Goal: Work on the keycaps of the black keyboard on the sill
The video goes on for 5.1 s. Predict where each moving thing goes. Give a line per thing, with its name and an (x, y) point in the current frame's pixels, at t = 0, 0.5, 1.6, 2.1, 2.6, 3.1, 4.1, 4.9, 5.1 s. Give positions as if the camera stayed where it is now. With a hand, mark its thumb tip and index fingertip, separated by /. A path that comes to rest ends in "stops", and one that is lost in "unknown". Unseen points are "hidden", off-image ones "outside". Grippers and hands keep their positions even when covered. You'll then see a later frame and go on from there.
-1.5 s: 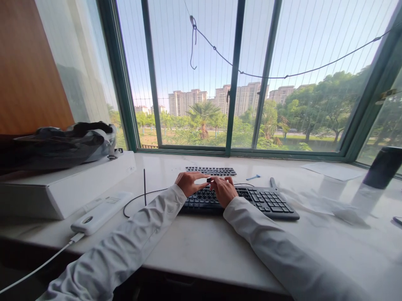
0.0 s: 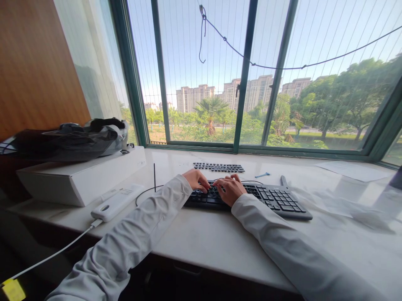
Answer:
right hand: (217, 186)/(214, 187) (211, 193)/(208, 193) (207, 193)/(213, 199) (207, 195)/(211, 198) (209, 194)/(211, 195) (208, 194)/(214, 200) stops

